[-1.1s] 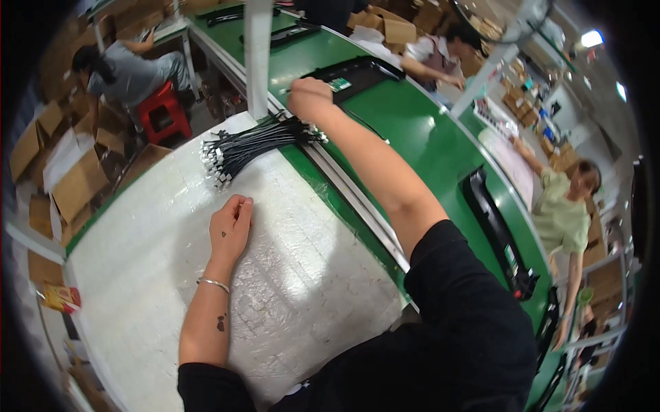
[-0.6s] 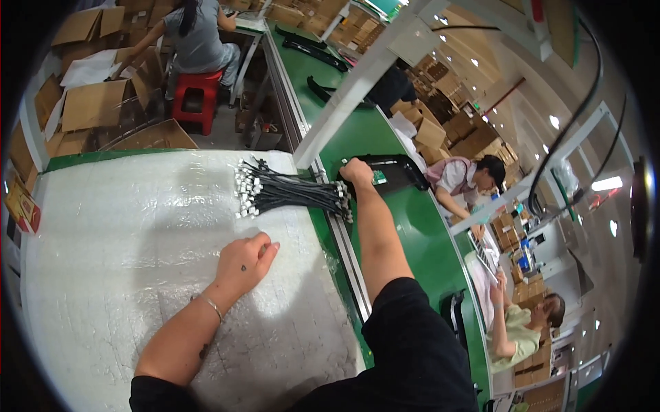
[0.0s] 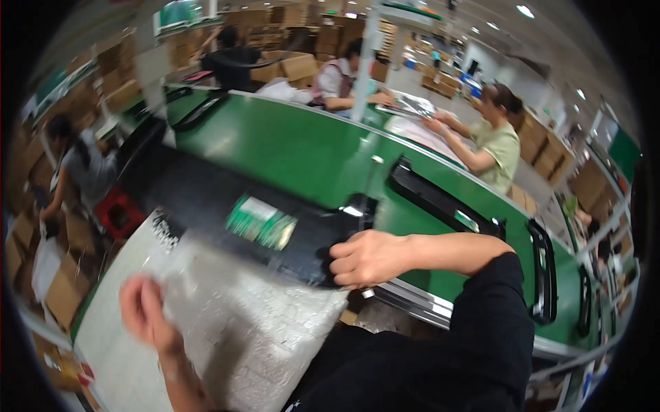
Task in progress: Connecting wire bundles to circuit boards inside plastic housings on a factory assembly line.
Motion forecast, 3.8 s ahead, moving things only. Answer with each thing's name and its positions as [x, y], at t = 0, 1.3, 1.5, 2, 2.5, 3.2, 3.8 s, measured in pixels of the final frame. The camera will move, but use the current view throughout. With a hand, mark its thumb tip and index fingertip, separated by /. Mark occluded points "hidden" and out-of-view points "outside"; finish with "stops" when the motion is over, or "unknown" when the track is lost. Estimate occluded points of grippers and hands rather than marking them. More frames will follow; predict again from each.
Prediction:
black plastic housing with green circuit board: [242, 214] [238, 327] [238, 327] [238, 321] [239, 327] [235, 310] [332, 162]
black cable with white connectors: [367, 196] [280, 246] [288, 250] [304, 244] [306, 249] [311, 253] [404, 190]
left hand: [151, 283]/[158, 279] [253, 267]/[256, 278] [259, 274]/[260, 286] [243, 278]/[234, 276] [231, 283]/[224, 284] [225, 288]/[218, 290] [206, 283]/[186, 230]
right hand: [346, 281]/[354, 269] [266, 256]/[257, 250] [275, 269]/[272, 267] [282, 279]/[277, 278] [279, 284]/[280, 282] [270, 329]/[265, 315] [346, 195]/[352, 188]

